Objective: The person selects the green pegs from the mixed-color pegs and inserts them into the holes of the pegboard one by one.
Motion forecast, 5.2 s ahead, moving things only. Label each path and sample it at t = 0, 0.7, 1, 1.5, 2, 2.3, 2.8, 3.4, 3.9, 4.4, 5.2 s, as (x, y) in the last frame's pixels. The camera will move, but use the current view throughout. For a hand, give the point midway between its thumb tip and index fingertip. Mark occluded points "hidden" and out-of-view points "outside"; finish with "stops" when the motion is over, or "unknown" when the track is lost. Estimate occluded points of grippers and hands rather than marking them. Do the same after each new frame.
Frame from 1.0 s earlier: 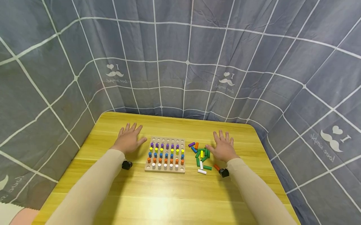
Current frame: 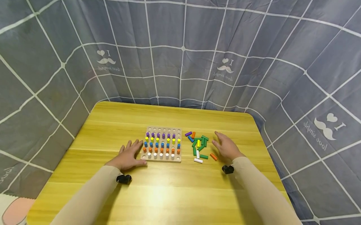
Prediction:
green peg: (204, 156) (204, 156) (204, 156) (204, 157) (204, 156) (204, 153) (201, 144) (191, 136) (185, 134) (171, 130) (160, 128)
right hand: (212, 137) (206, 149) (205, 154) (204, 158) (205, 158) (205, 155) (201, 146) (192, 139) (186, 136) (172, 131) (160, 129)

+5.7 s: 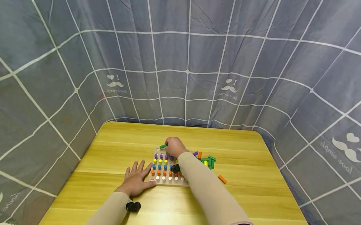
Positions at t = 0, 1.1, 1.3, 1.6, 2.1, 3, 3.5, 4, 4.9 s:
green peg: (163, 146) (164, 154) (163, 154) (162, 154) (159, 154) stops
left hand: (152, 172) (154, 180) (154, 180) unknown
right hand: (164, 148) (164, 154) (164, 154) (162, 154) (159, 153) (156, 152) (157, 149) (179, 143) (215, 158)

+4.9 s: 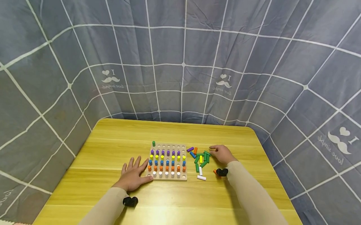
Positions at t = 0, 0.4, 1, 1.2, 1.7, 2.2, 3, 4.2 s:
green peg: (207, 153) (207, 153) (208, 153) (208, 152) (209, 149) (196, 143) (168, 142) (156, 146)
right hand: (207, 150) (208, 154) (208, 155) (208, 155) (209, 152) (197, 143) (169, 142) (156, 145)

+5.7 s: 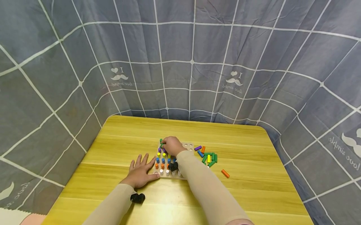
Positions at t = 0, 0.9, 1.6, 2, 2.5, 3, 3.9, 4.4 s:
right hand: (159, 145) (157, 145) (172, 136) (197, 137) (214, 146) (214, 155) (214, 158) (215, 160)

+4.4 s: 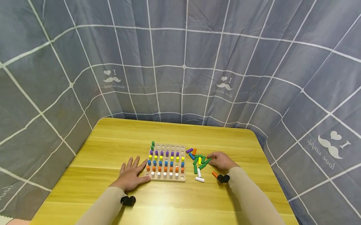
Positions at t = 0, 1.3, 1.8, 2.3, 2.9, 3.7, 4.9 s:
green peg: (208, 161) (181, 142) (166, 141) (161, 142) stops
right hand: (206, 162) (180, 142) (165, 140) (160, 141) (161, 143) (159, 144) (155, 143)

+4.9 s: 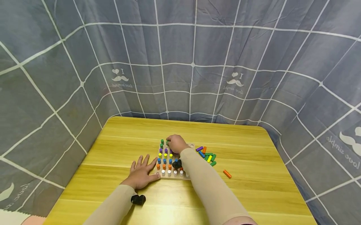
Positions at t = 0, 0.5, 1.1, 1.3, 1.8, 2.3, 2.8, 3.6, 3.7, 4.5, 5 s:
green peg: (214, 157) (214, 157) (214, 157) (214, 157) (214, 157) (215, 158) (214, 159) (214, 160) (214, 160) (214, 155) (195, 146)
right hand: (164, 142) (171, 137) (205, 144) (209, 148) (212, 156) (214, 158) (214, 160) (215, 160) (215, 160) (213, 157) (196, 147)

